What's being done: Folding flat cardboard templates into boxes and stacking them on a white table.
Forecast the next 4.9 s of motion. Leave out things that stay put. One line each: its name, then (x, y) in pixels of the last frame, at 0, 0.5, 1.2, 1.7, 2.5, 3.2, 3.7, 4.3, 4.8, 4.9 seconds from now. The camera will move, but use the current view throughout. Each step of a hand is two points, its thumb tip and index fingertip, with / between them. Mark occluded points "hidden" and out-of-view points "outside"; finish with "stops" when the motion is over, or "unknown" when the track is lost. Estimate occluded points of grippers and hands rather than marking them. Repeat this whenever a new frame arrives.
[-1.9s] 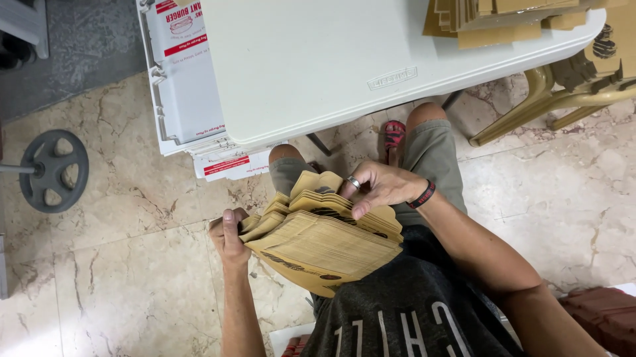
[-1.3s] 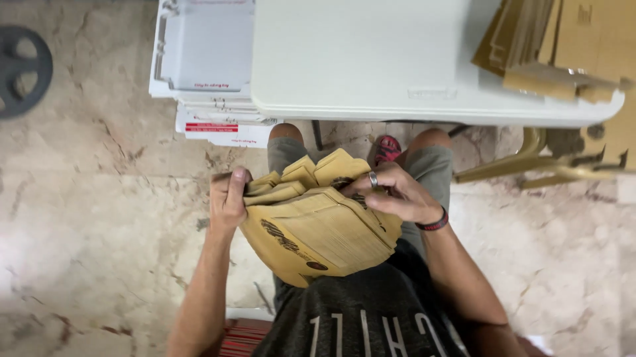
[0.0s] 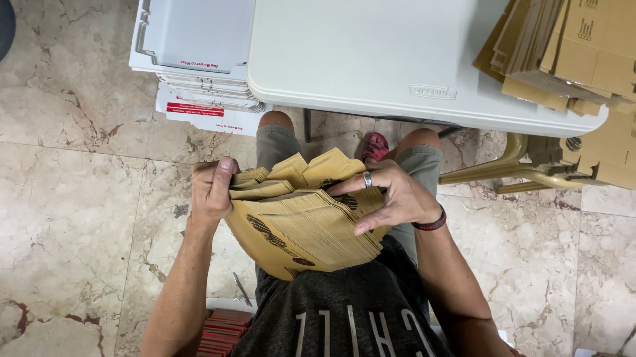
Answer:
right hand: (353, 233)/(331, 193) (349, 226)/(333, 196) (354, 213)/(337, 186) (352, 233)/(333, 189) (352, 228)/(336, 194) (357, 220)/(344, 169) (355, 226)/(344, 169) (353, 224)/(337, 177) (353, 220)/(336, 177) (353, 217)/(339, 172)

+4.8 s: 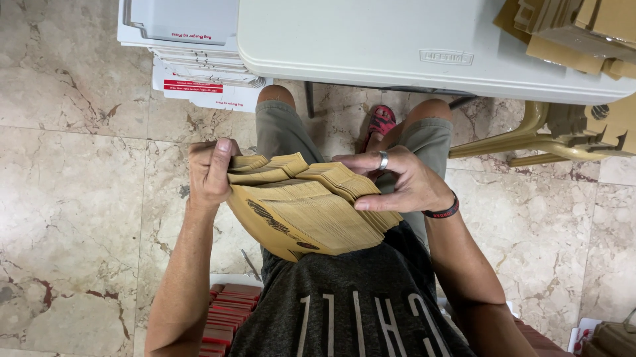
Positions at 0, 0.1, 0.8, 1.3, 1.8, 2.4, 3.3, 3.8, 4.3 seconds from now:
stack of brown cardboard templates: (313, 206) (313, 205) (314, 197) (312, 187) (310, 189) (313, 190) (309, 183) (314, 185) (308, 185)
left hand: (225, 141)/(236, 171) (224, 140)/(236, 171) (227, 141)/(237, 169) (230, 140)/(234, 169) (229, 142)/(225, 177) (217, 149)/(230, 173) (217, 147)/(220, 174) stops
right hand: (355, 203)/(337, 157) (356, 199)/(340, 151) (357, 207)/(344, 177) (360, 200)/(339, 153) (343, 212)/(335, 160) (350, 202)/(335, 150) (353, 195)/(326, 162) (345, 220)/(324, 162) (350, 193)/(324, 166)

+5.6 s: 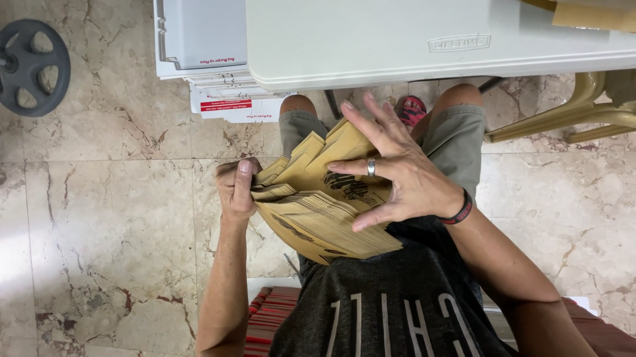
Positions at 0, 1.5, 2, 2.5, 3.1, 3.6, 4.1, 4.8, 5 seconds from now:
right hand: (352, 231)/(329, 168) (351, 233)/(329, 173) (355, 223)/(332, 176) (352, 207)/(336, 167) (349, 225)/(329, 172) (355, 220)/(331, 172) (349, 174)/(335, 156) (351, 225)/(327, 169) (353, 224)/(330, 169)

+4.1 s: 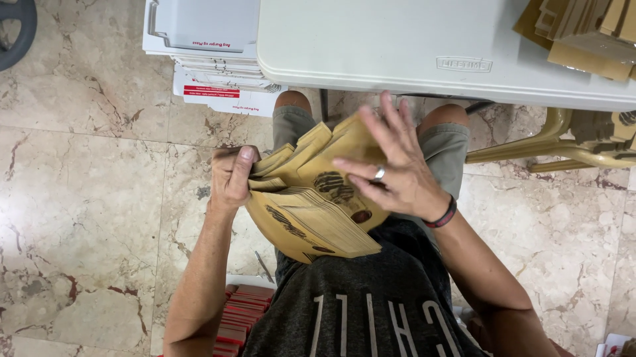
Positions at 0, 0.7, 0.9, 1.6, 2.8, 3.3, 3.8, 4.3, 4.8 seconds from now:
right hand: (347, 174)/(339, 155) (345, 225)/(330, 166) (347, 225)/(332, 167) (352, 183)/(326, 170) (346, 223)/(326, 173) (340, 196)/(331, 166) (339, 239)/(320, 172) (341, 226)/(322, 173) (339, 203)/(326, 166)

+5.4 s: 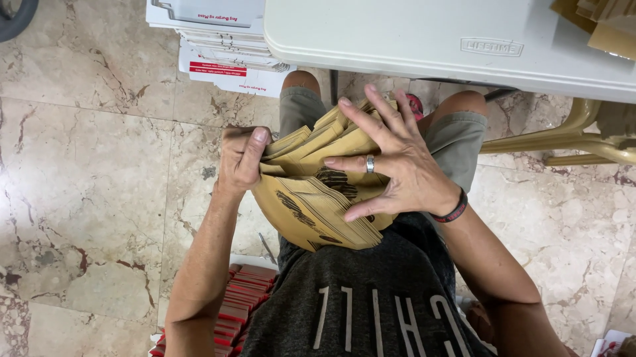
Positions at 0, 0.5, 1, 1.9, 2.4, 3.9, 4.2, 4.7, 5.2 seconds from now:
right hand: (341, 222)/(326, 161) (344, 203)/(331, 156) (350, 199)/(341, 148) (339, 220)/(328, 168) (346, 222)/(327, 177) (340, 202)/(327, 167) (342, 206)/(321, 173) (335, 224)/(320, 174) (334, 211)/(322, 177)

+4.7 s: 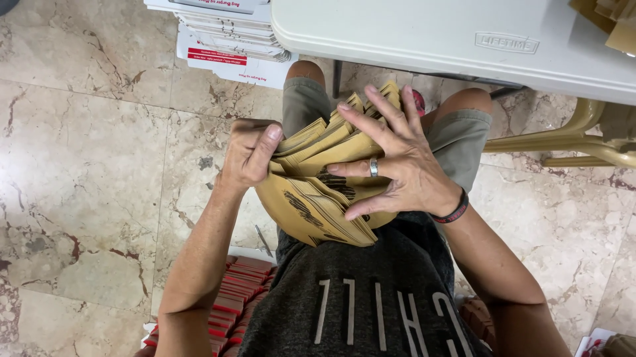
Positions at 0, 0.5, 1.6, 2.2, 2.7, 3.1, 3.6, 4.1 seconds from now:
right hand: (340, 220)/(326, 168) (339, 208)/(328, 172) (338, 180)/(351, 186) (341, 180)/(354, 184) (335, 225)/(327, 178) (342, 220)/(329, 178) (347, 192)/(323, 177) (335, 221)/(328, 180)

